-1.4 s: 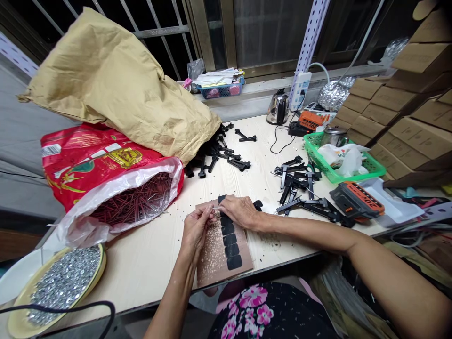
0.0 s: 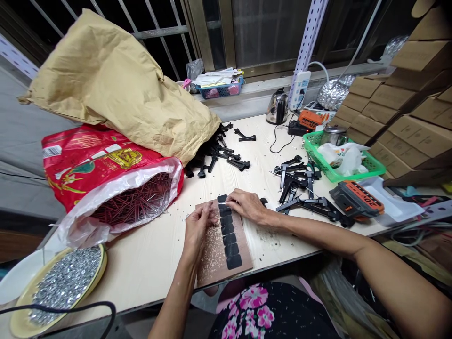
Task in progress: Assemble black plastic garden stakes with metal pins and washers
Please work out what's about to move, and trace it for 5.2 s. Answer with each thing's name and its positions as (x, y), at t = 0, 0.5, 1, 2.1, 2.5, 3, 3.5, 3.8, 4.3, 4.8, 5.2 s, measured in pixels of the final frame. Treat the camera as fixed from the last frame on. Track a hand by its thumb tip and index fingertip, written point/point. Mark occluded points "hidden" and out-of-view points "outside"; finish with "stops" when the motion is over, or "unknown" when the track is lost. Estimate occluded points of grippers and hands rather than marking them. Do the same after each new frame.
black plastic stake with metal pin: (246, 202) (248, 195) (248, 199) (252, 206) (239, 208) (229, 212) (221, 216) (215, 215) (221, 212) (218, 219) (187, 260)
left hand: (211, 206)/(212, 204) (208, 209)/(209, 205) (207, 209)/(208, 205) (206, 208)/(210, 206) (217, 212)/(219, 213) (207, 211)/(212, 214) (209, 213)/(212, 207) (204, 212)/(208, 208) (213, 208)/(215, 206) (224, 213)/(222, 220) (199, 216)/(200, 221)
right hand: (228, 203)/(228, 203) (233, 203)/(235, 204) (233, 210)/(235, 213) (235, 212)/(237, 214) (225, 212)/(227, 213) (217, 211)/(220, 213) (214, 209)/(216, 215) (216, 203)/(214, 204) (216, 200)/(216, 203) (219, 213)/(223, 210) (206, 207)/(200, 208)

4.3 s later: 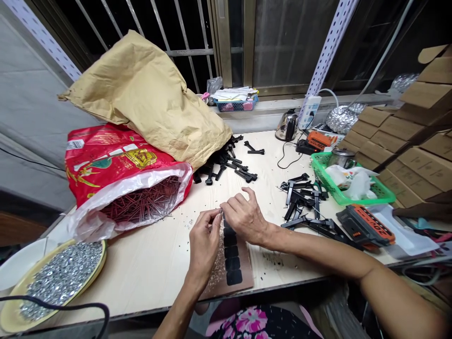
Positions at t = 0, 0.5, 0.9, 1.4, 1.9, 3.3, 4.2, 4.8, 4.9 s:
black plastic stake with metal pin: (229, 221) (224, 228) (189, 267) (188, 276) (194, 251) outside outside outside outside
left hand: (222, 217)/(224, 214) (231, 222)/(228, 230) (207, 223)/(206, 228) (205, 230)/(206, 237) (188, 221)/(194, 218) outside/(175, 337) outside/(179, 330) outside/(163, 332) outside/(171, 333)
right hand: (226, 208)/(225, 212) (225, 222)/(228, 219) (213, 214)/(207, 215) (201, 226)/(204, 224) (200, 218)/(200, 223) outside (173, 333)/outside (167, 330)/outside (170, 327)/outside

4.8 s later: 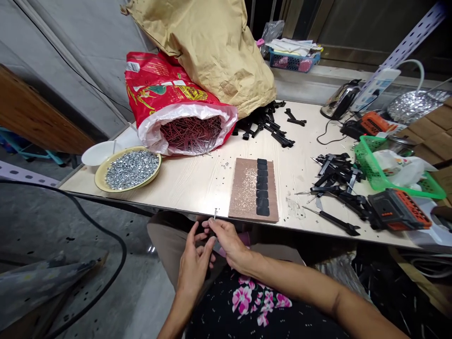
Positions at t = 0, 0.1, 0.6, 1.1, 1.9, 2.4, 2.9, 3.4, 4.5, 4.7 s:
black plastic stake with metal pin: (214, 240) (211, 235) (211, 243) (217, 248) (219, 242) (228, 240) (243, 214) (260, 195) (267, 161) (272, 160)
left hand: (214, 238)/(200, 223) (215, 237)/(207, 226) (214, 228)/(216, 234) (213, 234)/(218, 238) (218, 229)/(221, 235) (222, 233)/(224, 234) (234, 190)/(241, 196) (255, 166)/(258, 162) (243, 150)/(238, 153) (248, 147)/(243, 150)
right hand: (210, 218)/(204, 226) (212, 217)/(205, 228) (208, 220)/(202, 227) (216, 218)/(211, 226) (222, 213)/(211, 222) (226, 220)/(221, 213) (245, 198)/(241, 192) (258, 166)/(249, 167) (252, 156)/(248, 156) (257, 155)/(252, 153)

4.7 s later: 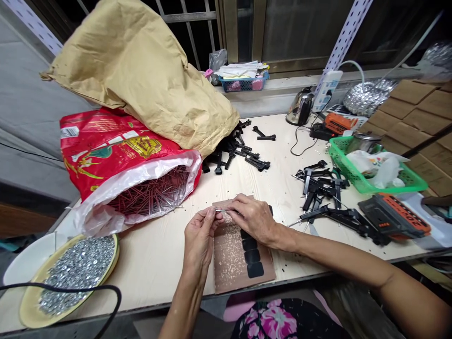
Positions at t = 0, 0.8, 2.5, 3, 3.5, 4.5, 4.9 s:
black plastic stake with metal pin: (251, 213) (262, 210) (268, 209) (268, 219) (291, 214) hidden hidden
bunch of black stakes with pins: (322, 193) (322, 193) (322, 193) (322, 193) (322, 193) (311, 178) (311, 163)
left hand: (217, 211)/(215, 209) (235, 207)/(232, 205) (232, 205)/(226, 199) (230, 206)/(224, 199) (247, 202)/(238, 193) (300, 190)/(304, 179) (304, 170)/(309, 156)
right hand: (232, 212)/(226, 208) (244, 207)/(244, 207) (259, 214)/(261, 219) (257, 220)/(261, 226) (287, 203)/(282, 201) (326, 173)/(318, 173) (329, 155)/(320, 156)

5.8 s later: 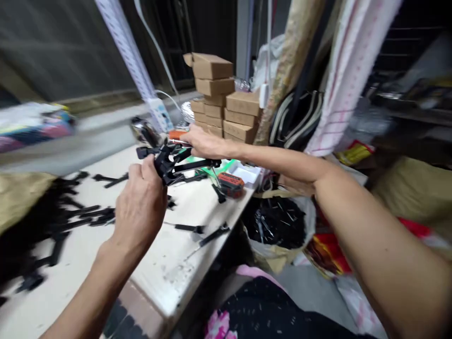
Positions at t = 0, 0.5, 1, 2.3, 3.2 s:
bunch of black stakes with pins: (177, 162) (283, 192) hidden hidden hidden
black plastic stake with metal pin: hidden (166, 206) (166, 206) (140, 210) (141, 219)
small bunch of black stakes: hidden (177, 177) (177, 177) (162, 180) (159, 219)
left hand: (165, 181)/(160, 162) (282, 211)/(290, 194) (230, 233)/(230, 220) (153, 207)/(156, 205) (162, 212)/(163, 212)

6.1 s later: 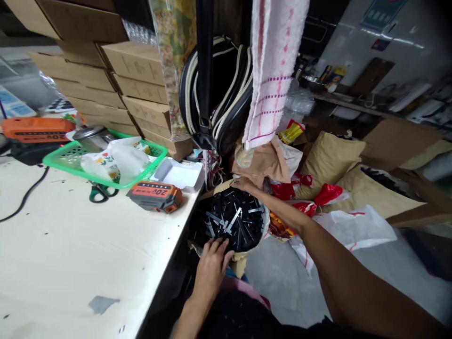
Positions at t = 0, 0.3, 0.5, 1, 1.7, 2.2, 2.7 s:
left hand: (231, 252)/(229, 240) (234, 259)/(238, 249) (229, 267)/(241, 260) (233, 272)/(241, 270) outside unknown
right hand: (231, 184)/(233, 186) (229, 172)/(226, 172) (220, 198)/(219, 190) (225, 220)/(220, 211) (185, 259)/(176, 259) outside unknown

